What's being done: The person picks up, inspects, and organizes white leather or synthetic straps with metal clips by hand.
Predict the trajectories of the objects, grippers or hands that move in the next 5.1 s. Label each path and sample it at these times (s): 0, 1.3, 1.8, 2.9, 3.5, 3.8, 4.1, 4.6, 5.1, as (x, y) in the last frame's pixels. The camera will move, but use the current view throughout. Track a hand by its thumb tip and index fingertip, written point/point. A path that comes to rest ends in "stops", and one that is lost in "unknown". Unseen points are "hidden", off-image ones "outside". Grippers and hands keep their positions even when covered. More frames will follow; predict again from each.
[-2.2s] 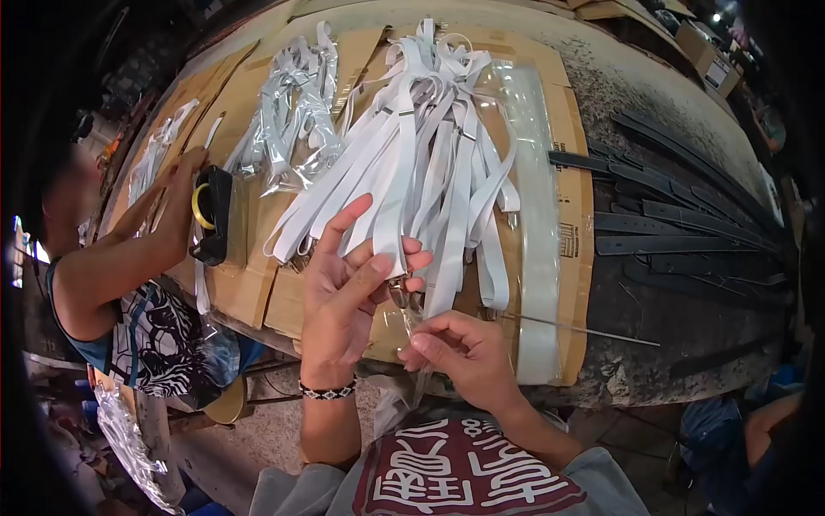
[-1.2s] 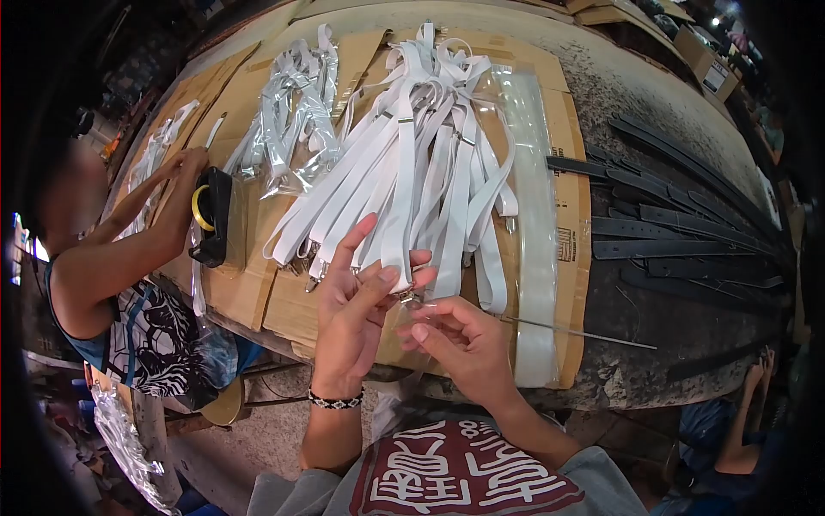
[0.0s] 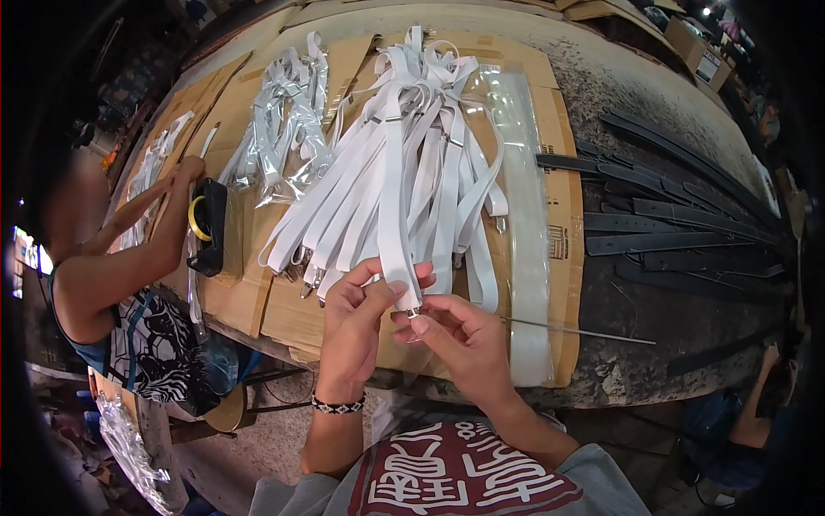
white suspenders with metal clips: (392, 187) (403, 213) (366, 161) (135, 97) (244, 117) (274, 131) (251, 136) (263, 106) (230, 117)
clear plastic sleeve: (402, 384) (422, 426) (445, 421) (370, 420) (340, 409) (324, 303) (308, 274) (338, 272) (304, 268)
left hand: (398, 284)/(406, 264) (381, 116)/(403, 132) (315, 8)/(340, 10) unknown
right hand: (419, 320)/(412, 304) (435, 382)/(421, 373) (446, 393)/(433, 384) (291, 262)/(286, 254) unknown

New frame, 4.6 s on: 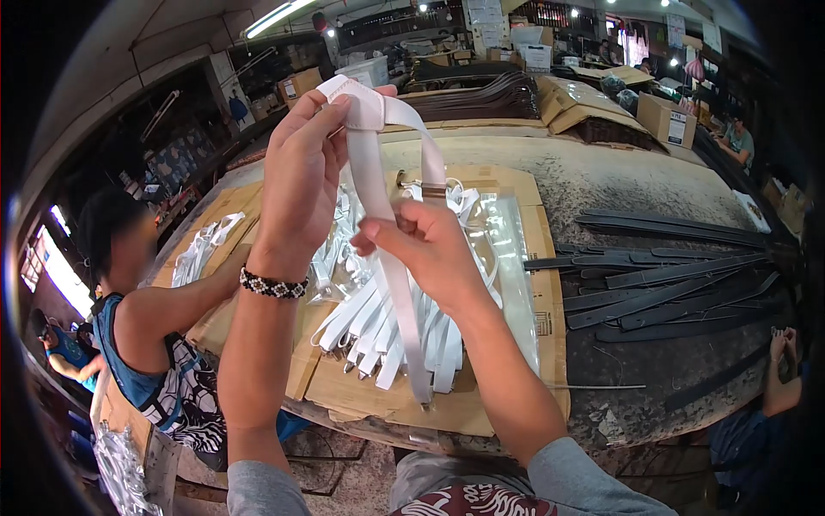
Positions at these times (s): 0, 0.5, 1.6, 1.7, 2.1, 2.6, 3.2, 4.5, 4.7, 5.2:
white suspenders with metal clips: (384, 232) (381, 234) (397, 250) (380, 250) (365, 221) (401, 251) (426, 278) (439, 282) stops
clear plastic sleeve: (401, 299) (397, 283) (405, 286) (394, 291) (348, 255) (369, 270) (403, 309) (410, 299) stops
left hand: (346, 95)/(361, 87) (345, 92)/(360, 81) (364, 129)/(370, 108) (343, 118)/(347, 92) (276, 70)/(301, 52) (328, 121)/(343, 109) (386, 214)/(387, 207) (423, 360)/(434, 351) (424, 358)/(435, 351) (430, 359)/(439, 348)
right hand: (367, 225)/(364, 231) (363, 179)/(351, 190) (380, 136)/(354, 148) (352, 166)/(346, 179) (422, 237)/(410, 206) (452, 373)/(420, 376) (457, 395)/(453, 387) (494, 294)/(512, 296) (488, 298)/(502, 303) (529, 279)/(531, 283)

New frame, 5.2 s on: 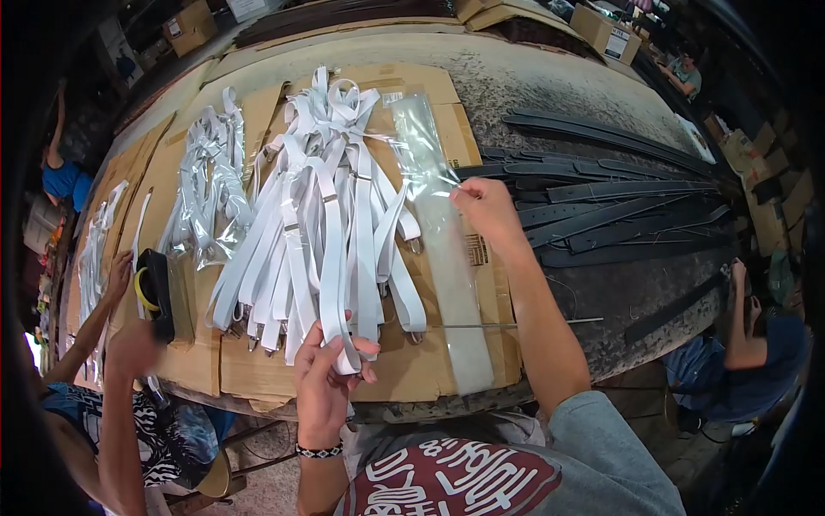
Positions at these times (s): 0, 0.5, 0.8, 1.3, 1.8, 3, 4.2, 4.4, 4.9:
white suspenders with metal clips: (331, 222) (334, 221) (337, 220) (325, 226) (319, 236) (322, 236) (312, 240) (303, 237) (311, 243)
clear plastic sleeve: (445, 226) (496, 157) (354, 291) (351, 342) (341, 323) (356, 374) (357, 387) (346, 392) (347, 395)
left hand: (335, 337)/(346, 314) (337, 336)/(355, 322) (299, 318)/(346, 324) (328, 336)/(335, 330) (350, 348)/(357, 343) (328, 327)/(340, 338) (272, 323)/(291, 297) (289, 298)/(296, 264) (314, 300)/(322, 268)
right hand: (453, 196)/(456, 201) (511, 172)/(499, 148) (373, 384)/(362, 376) (382, 436)/(382, 416) (352, 264)/(341, 255) (346, 334)/(363, 349) (374, 341)/(376, 346) (370, 349)/(375, 348) (369, 354)/(375, 348)

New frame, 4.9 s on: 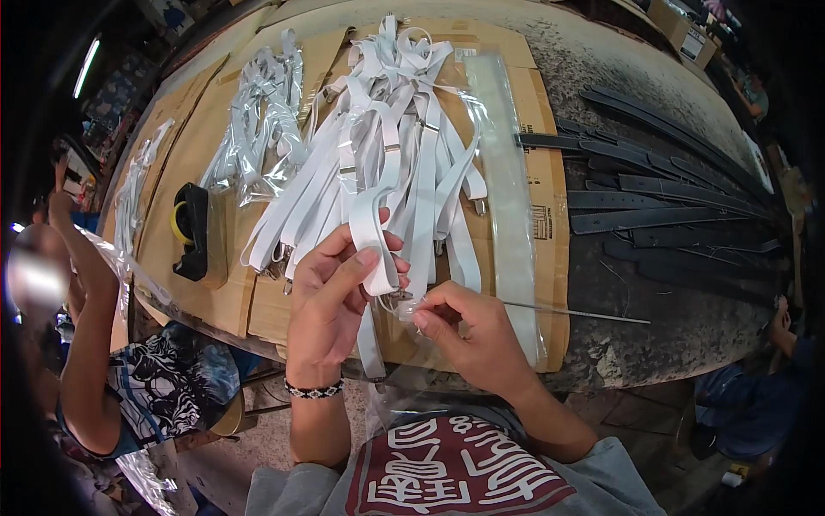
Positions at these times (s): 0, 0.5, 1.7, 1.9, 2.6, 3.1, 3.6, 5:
white suspenders with metal clips: (374, 187) (373, 190) (389, 185) (388, 185) (394, 185) (400, 181) (409, 169) hidden
clear plastic sleeve: (348, 193) (348, 194) (350, 211) (350, 209) (352, 212) (351, 208) (352, 226) hidden
clear plastic sleeve: (397, 372) (397, 374) (417, 383) (417, 382) (413, 385) (414, 382) (444, 395) (196, 397)
left hand: (370, 251)/(381, 216) (370, 248)/(379, 216) (387, 259)/(396, 232) (388, 260)/(397, 237) (402, 269)/(405, 251) (379, 230)/(392, 230) (365, 104)/(353, 117) unknown
right hand: (419, 319)/(426, 312) (420, 321)/(429, 313) (413, 320)/(418, 301) (411, 326)/(410, 305) (413, 313)/(410, 297) (419, 315)/(412, 308) (468, 312)/(452, 310) unknown

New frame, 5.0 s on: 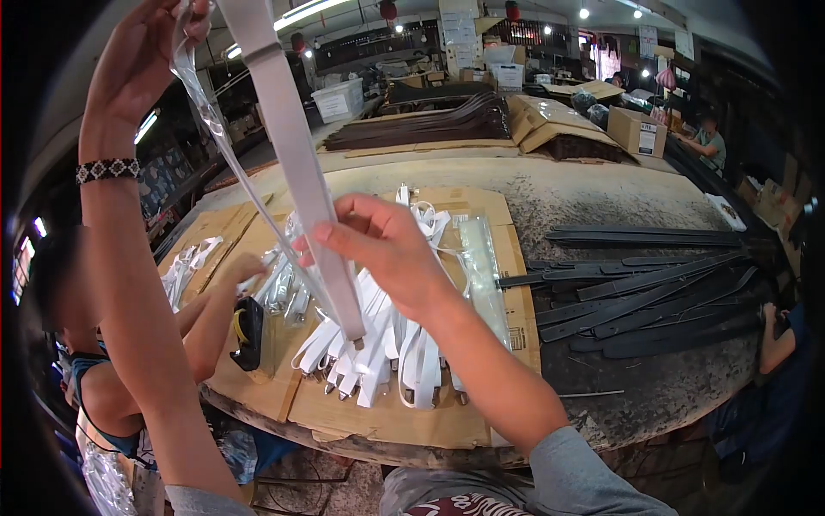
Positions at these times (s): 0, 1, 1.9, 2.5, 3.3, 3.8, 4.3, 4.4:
white suspenders with metal clips: (286, 123) (345, 176) (351, 182) (372, 191) (340, 161) (251, 139) (243, 225) (248, 226)
clear plastic sleeve: (251, 193) (302, 233) (278, 232) (298, 236) (277, 238) (222, 178) (236, 252) (237, 255)
clear plastic sleeve: (355, 335) (381, 306) (363, 256) (379, 253) (356, 218) (272, 167) (261, 247) (267, 247)
left hand: outside (284, 65)/(299, 64) (284, 66)/(302, 63) (308, 75)/(326, 72) (282, 51)/(290, 32) (194, 38)/(197, 33) (210, 171)/(217, 164) (217, 175)/(222, 168)
right hand: (320, 230)/(311, 229) (327, 140)/(322, 142) (326, 126)/(328, 131) (330, 96)/(337, 113) (336, 41)/(352, 44) (523, 267)/(523, 272) (612, 359)/(604, 370) (620, 365)/(612, 375)

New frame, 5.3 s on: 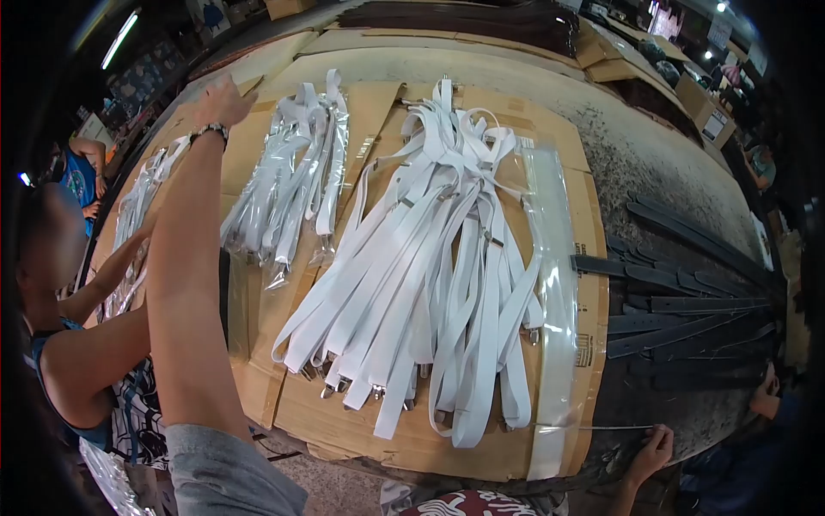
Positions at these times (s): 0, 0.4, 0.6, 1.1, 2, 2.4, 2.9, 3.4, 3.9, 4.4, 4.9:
clear plastic sleeve: (557, 303) (557, 303) (557, 303) (557, 303) (573, 349) (574, 388) (649, 410) (673, 508) (636, 508) (672, 424) (672, 434)
left hand: (257, 94)/(229, 76) (288, 204)/(264, 189) (283, 217)/(262, 206) (423, 332)/(412, 313) (552, 436)/(545, 424) (599, 426)/(604, 413) (580, 464)/(593, 454) (591, 506)/(614, 493) (532, 494)/(533, 488) (306, 314)/(302, 311) (315, 310)/(300, 306)
right hand: (663, 426)/(654, 430) (665, 427)/(654, 431) (664, 429)/(655, 432) (662, 410)/(657, 407) (613, 392)/(614, 387) (619, 423)/(607, 399) (786, 384)/(787, 353) unknown

